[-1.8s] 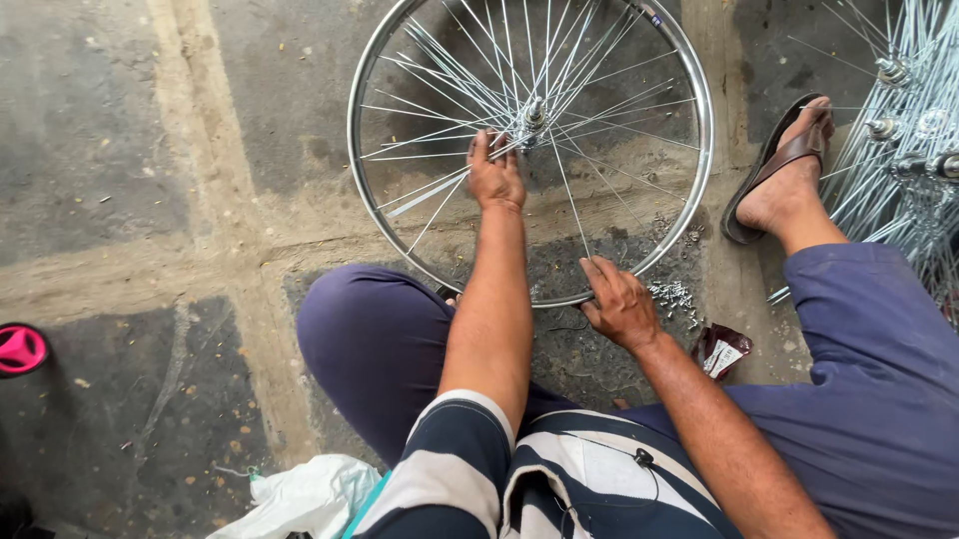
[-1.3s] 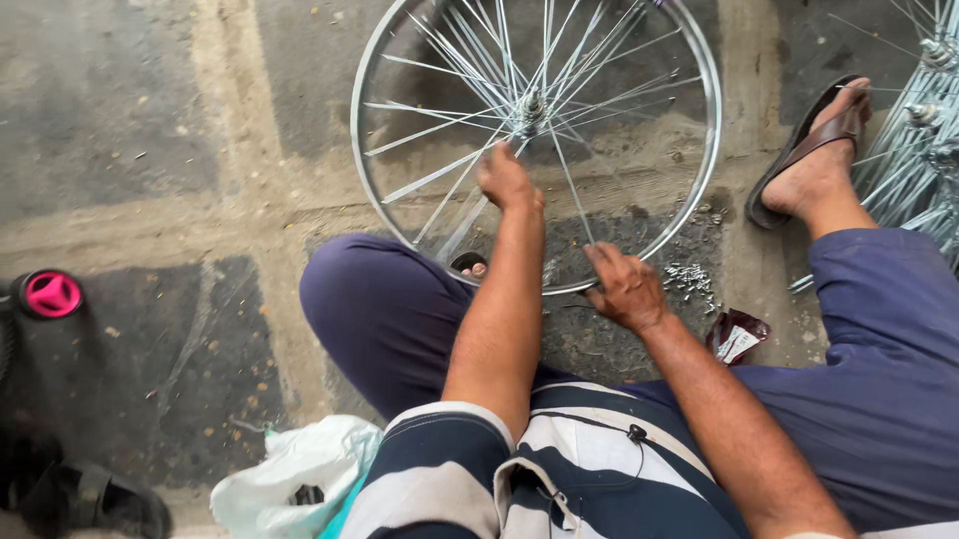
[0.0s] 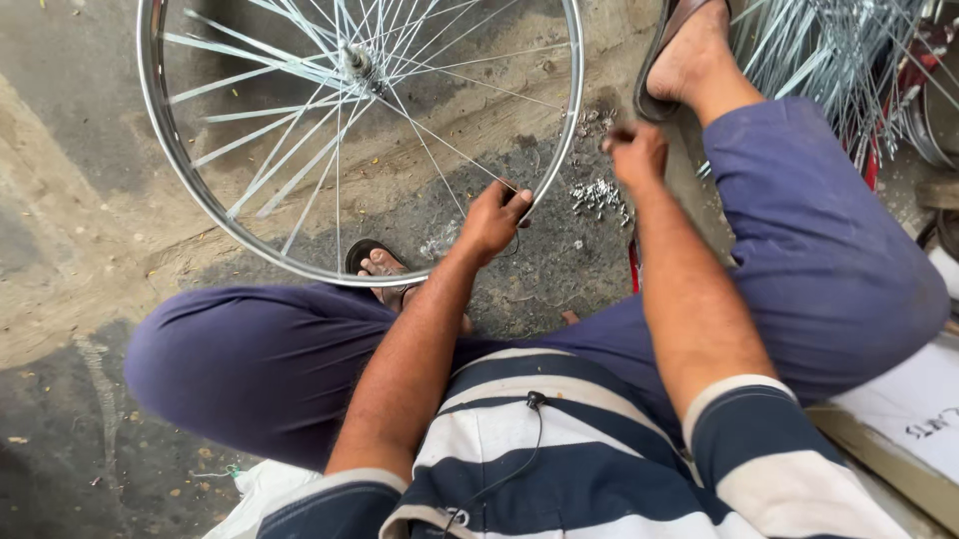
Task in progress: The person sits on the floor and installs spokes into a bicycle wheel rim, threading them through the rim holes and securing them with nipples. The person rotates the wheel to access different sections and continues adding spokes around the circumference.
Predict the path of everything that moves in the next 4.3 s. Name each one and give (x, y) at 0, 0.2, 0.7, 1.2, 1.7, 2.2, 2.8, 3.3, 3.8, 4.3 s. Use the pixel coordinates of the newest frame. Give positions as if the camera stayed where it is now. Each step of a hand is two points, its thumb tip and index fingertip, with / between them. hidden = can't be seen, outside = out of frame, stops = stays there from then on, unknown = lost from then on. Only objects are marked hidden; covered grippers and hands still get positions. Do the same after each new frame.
silver spoked bicycle wheel: (360, 72) (352, 78) (362, 69) (359, 72) (356, 75) (363, 75) (349, 101) (379, 112) (391, 88) (330, 68)
left hand: (530, 194)/(521, 202) (534, 186)/(531, 194) (535, 188)/(529, 192) (538, 188)/(533, 194) (534, 189)/(532, 196) (541, 192)/(535, 197) (529, 196)/(518, 190) (536, 174)/(518, 162) (560, 177)/(546, 171) (512, 177)/(510, 184)
right hand: (606, 140)/(612, 129) (587, 148)/(590, 144) (589, 150)/(592, 144) (597, 135)/(604, 137) (593, 150)/(595, 145) (605, 148)/(608, 150) (575, 171)/(577, 161) (415, 105)/(413, 95) (456, 66)/(456, 56) (574, 183)/(575, 173)

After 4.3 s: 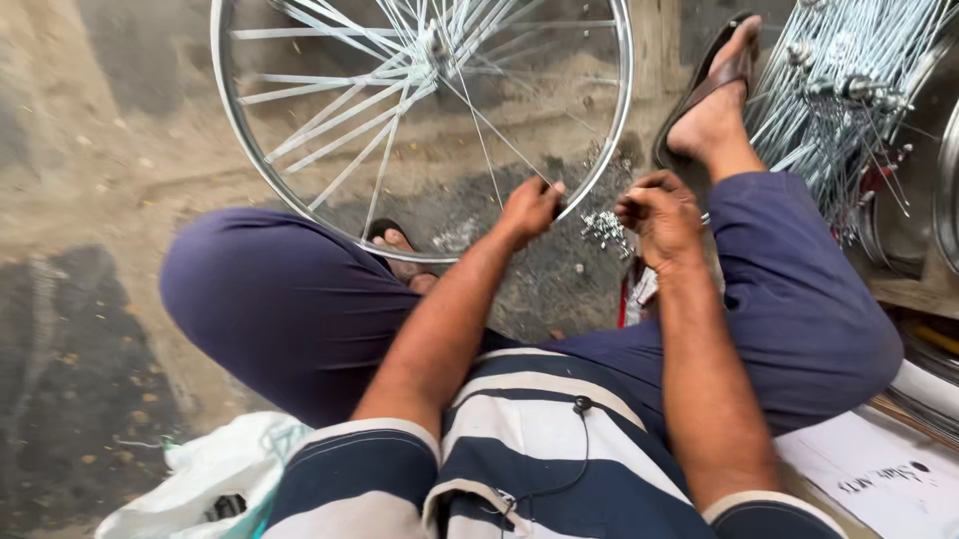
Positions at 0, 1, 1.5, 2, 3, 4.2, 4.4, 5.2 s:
silver spoked bicycle wheel: (429, 60) (419, 86) (420, 91) (422, 80) (425, 69) (438, 53) (442, 47) (437, 67)
left hand: (562, 190)/(554, 198) (561, 183)/(554, 197) (570, 188)/(567, 190) (575, 183)/(566, 188) (575, 189)/(562, 195) (580, 177)/(585, 177) (570, 178)/(572, 167) (547, 179)/(535, 162)
right hand: (637, 193)/(638, 186) (572, 204)/(589, 195) (575, 199)/(576, 193) (593, 219)/(594, 209) (610, 179)/(613, 173) (588, 188)/(592, 180) (586, 191)/(583, 180) (580, 190)/(584, 181)

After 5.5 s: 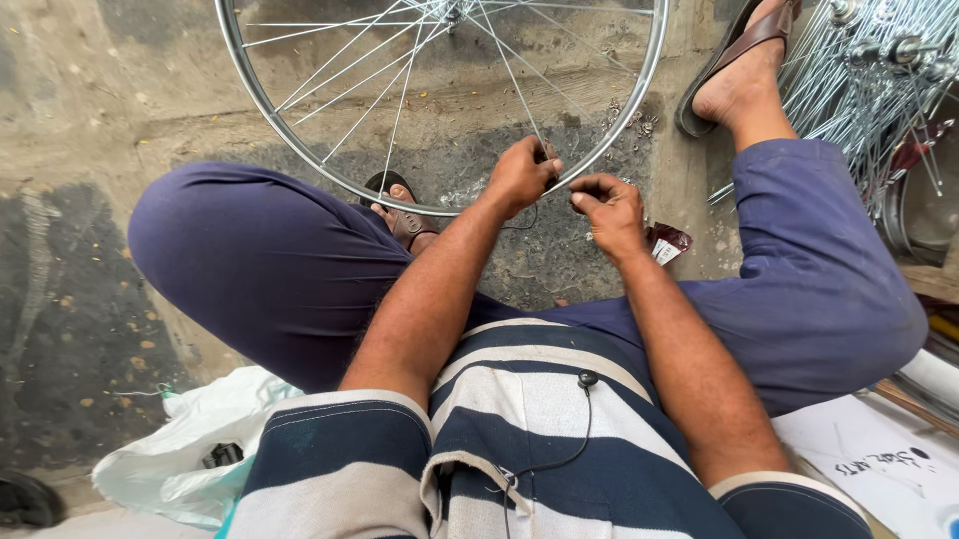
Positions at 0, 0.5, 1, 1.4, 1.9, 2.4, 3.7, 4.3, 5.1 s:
silver spoked bicycle wheel: (444, 24) (435, 30) (440, 27) (426, 12) (446, 2) outside (456, 22) (496, 28) (473, 11)
left hand: (560, 163)/(549, 159) (568, 159)/(555, 156) (569, 163)/(558, 159) (564, 167)/(549, 152) (583, 163)/(564, 140) (585, 160)/(565, 137) (592, 163)/(565, 145) (608, 164)/(614, 154) (604, 158)/(607, 148)
right hand: (575, 196)/(577, 186) (572, 183)/(594, 181) (575, 182)/(598, 179) (580, 192)/(580, 183) (634, 188)/(642, 190) (636, 182)/(645, 182) (656, 160)/(657, 156) (633, 182)/(638, 174) (618, 166)/(616, 157)

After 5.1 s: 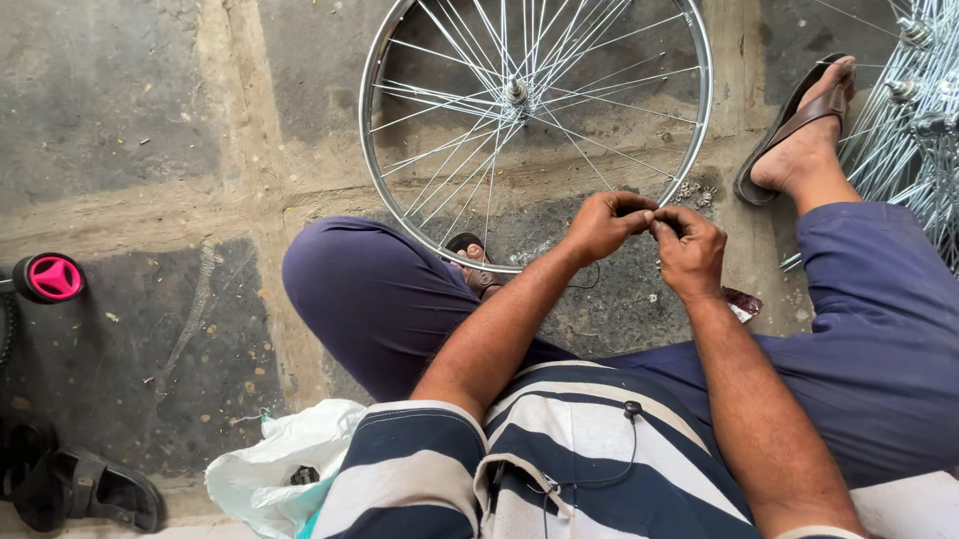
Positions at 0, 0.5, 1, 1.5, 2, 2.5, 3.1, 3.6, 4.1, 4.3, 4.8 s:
silver spoked bicycle wheel: (527, 96) (526, 98) (512, 96) (518, 101) (525, 102) (524, 101) (535, 87) (521, 85) (513, 82) (499, 88) (492, 101)
left hand: (646, 215)/(651, 206) (645, 210)/(650, 205) (466, 156)/(464, 144) (508, 133)/(516, 135) (489, 115)/(488, 107) (524, 147)/(500, 144) (539, 145)/(551, 157) (591, 185)/(597, 193) (595, 209)/(583, 218) (606, 196)/(596, 212) (612, 189)/(601, 210)
right hand: (656, 221)/(655, 214) (652, 216)/(657, 209) (588, 263)/(586, 255) (596, 254)/(594, 249) (594, 270)/(591, 265) (620, 243)/(619, 240) (622, 232)/(621, 229) (623, 216)/(622, 210) (626, 219)/(626, 210) (620, 230)/(620, 221) (625, 214)/(639, 214)

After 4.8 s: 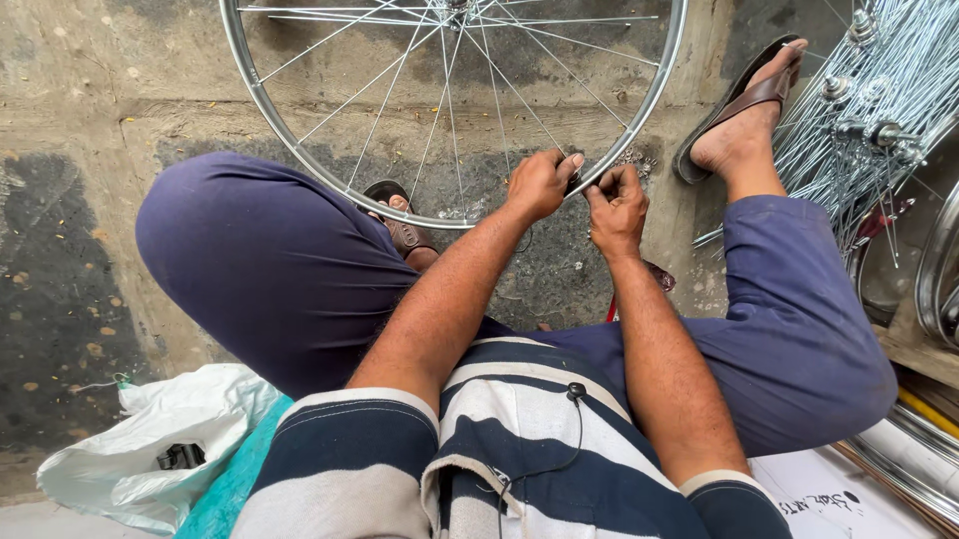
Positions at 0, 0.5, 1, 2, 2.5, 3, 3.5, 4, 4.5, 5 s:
silver spoked bicycle wheel: (454, 24) (458, 14) outside outside (470, 16) (460, 18) (472, 5) outside (455, 28) (452, 32)
left hand: (579, 155)/(562, 176) (579, 159)/(566, 176) (584, 168)/(568, 171) (604, 170)/(590, 170) (608, 165)/(589, 172) (601, 163)/(581, 167) (609, 168)/(585, 176) (549, 155)/(519, 134) (561, 163)/(550, 154) (566, 164)/(555, 157)
right hand: (589, 185)/(606, 187) (590, 184)/(600, 179) (586, 188)/(589, 178) (648, 155)/(654, 162) (656, 198)/(653, 187) (636, 213)/(633, 206) (628, 217)/(627, 216) (654, 158)/(658, 154) (576, 208)/(576, 197) (577, 189)/(595, 178)

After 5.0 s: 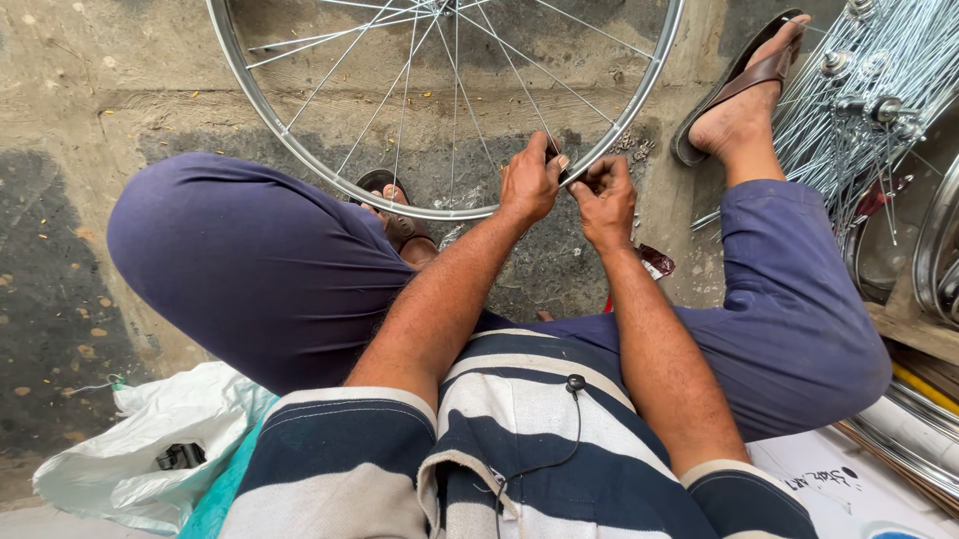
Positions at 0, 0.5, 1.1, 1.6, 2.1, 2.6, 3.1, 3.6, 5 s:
silver spoked bicycle wheel: (442, 21) (442, 17) outside outside outside outside outside outside outside
left hand: (563, 158)/(552, 151) (563, 158)/(552, 152) (578, 167)/(584, 151) (582, 172)/(585, 148) (586, 166)/(590, 149) (589, 163)/(596, 154) (605, 157)/(605, 151) (607, 155)/(610, 150) (556, 179)/(553, 156)
right hand: (575, 183)/(593, 172) (575, 180)/(595, 173) (580, 179)/(578, 172) (580, 182)/(582, 175) (581, 181)/(586, 172) (605, 180)/(611, 172) (637, 139)/(640, 136) (652, 153)/(650, 149) (646, 131)/(647, 131)

